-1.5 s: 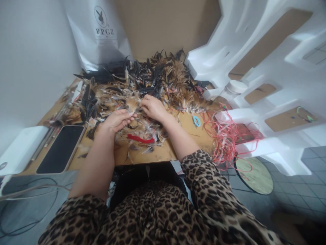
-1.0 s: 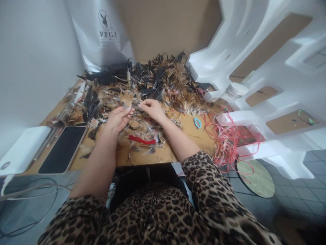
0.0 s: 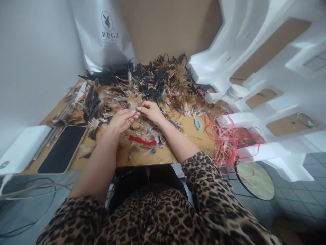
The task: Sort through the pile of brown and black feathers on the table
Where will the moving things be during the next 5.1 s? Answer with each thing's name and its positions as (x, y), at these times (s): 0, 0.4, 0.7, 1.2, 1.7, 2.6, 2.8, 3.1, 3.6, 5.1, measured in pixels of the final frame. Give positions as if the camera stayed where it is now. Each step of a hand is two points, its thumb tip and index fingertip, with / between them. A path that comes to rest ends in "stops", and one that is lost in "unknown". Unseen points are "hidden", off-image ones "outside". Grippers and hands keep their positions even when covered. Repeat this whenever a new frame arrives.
bunch of brown feathers: (133, 102) (133, 102) (97, 92) (105, 95) (127, 97) (128, 99) (129, 100) (130, 100) (134, 101) (137, 105)
left hand: (137, 112)/(136, 112) (134, 110)/(133, 112) (108, 101)/(105, 102) (116, 102)/(115, 104) (125, 106)/(125, 106) (129, 108)/(128, 108) (132, 109)/(132, 109) (133, 110)/(133, 110) (135, 111)/(134, 112) (137, 114)/(138, 114)
right hand: (137, 107)/(139, 110) (136, 108)/(137, 109) (136, 111)/(136, 111) (128, 116)/(129, 116) (138, 100)/(139, 100) (134, 106)/(135, 109) (133, 106)/(134, 108) (132, 107)/(134, 109) (133, 107)/(135, 109) (143, 104)/(145, 107)

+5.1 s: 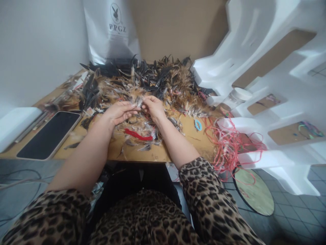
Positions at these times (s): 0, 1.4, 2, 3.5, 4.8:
bunch of brown feathers: (137, 97) (137, 97) (135, 94) (125, 89) (134, 92)
left hand: (136, 106)/(136, 106) (136, 107)/(136, 108) (135, 105)/(137, 106) (128, 99)/(127, 100) (135, 105)/(135, 104)

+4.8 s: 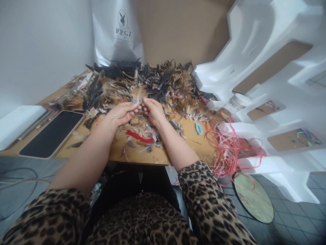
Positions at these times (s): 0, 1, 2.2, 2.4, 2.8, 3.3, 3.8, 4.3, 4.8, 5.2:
right hand: (143, 99)/(144, 102) (138, 102)/(141, 104) (141, 100)/(142, 102) (140, 100)/(143, 102) (142, 100)/(146, 106) (139, 101)/(143, 104) (140, 101)/(143, 105) (141, 100)/(146, 106) (139, 103)/(141, 103) (138, 107)/(139, 104)

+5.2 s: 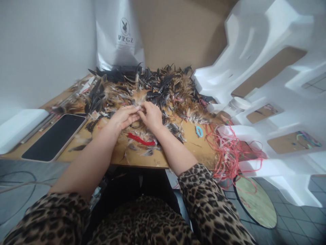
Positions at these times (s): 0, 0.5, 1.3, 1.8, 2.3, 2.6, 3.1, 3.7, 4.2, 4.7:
bunch of brown feathers: (140, 98) (142, 99) (134, 93) (130, 91) (131, 92) (134, 93) (135, 92) (136, 94) (141, 98) (142, 98)
left hand: (140, 109)/(141, 108) (142, 110)/(140, 111) (135, 103)/(134, 106) (132, 101)/(131, 103) (133, 103)/(133, 103) (135, 104)/(134, 105) (136, 103)/(135, 105) (137, 104)/(137, 105) (140, 108)/(140, 109) (140, 107)/(139, 110)
right hand: (139, 111)/(140, 107) (141, 107)/(141, 108) (147, 111)/(147, 113) (147, 116)/(147, 117) (147, 106)/(149, 108) (144, 111)/(145, 112) (143, 108)/(143, 108) (142, 104)/(142, 106) stops

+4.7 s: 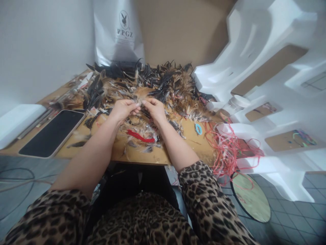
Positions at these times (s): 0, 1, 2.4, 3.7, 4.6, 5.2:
bunch of brown feathers: (142, 95) (131, 88) (138, 92) (137, 92) (143, 94) (132, 89)
left hand: (140, 104)/(139, 107) (134, 99)/(133, 101) (139, 103)/(139, 104) (139, 103)/(139, 104) (144, 106)/(142, 107) (136, 100)/(135, 102)
right hand: (142, 101)/(143, 103) (150, 96)/(151, 99) (142, 101)/(143, 103) (145, 97)/(148, 102) (142, 100)/(145, 104) (147, 117)/(148, 117)

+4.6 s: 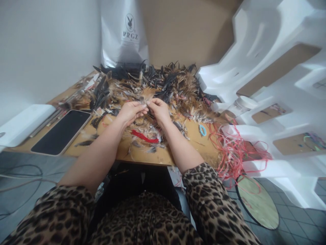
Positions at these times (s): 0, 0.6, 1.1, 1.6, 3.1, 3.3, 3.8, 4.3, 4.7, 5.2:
bunch of brown feathers: (147, 95) (137, 90) (136, 89) (135, 88) (143, 91) (145, 93) (143, 93) (147, 98) stops
left hand: (148, 106)/(147, 108) (141, 101)/(140, 103) (140, 101)/(139, 102) (139, 100)/(139, 101) (143, 103)/(143, 104) (145, 104)/(145, 106) (144, 105)/(145, 105) (148, 109)/(147, 111) stops
right hand: (147, 101)/(149, 104) (151, 118)/(151, 118) (153, 103)/(157, 106) (149, 108)/(153, 109) (148, 102)/(149, 105) (147, 102)/(149, 105) (150, 103)/(151, 105) (149, 104)/(151, 106) (156, 98)/(155, 104) (159, 97)/(158, 105)

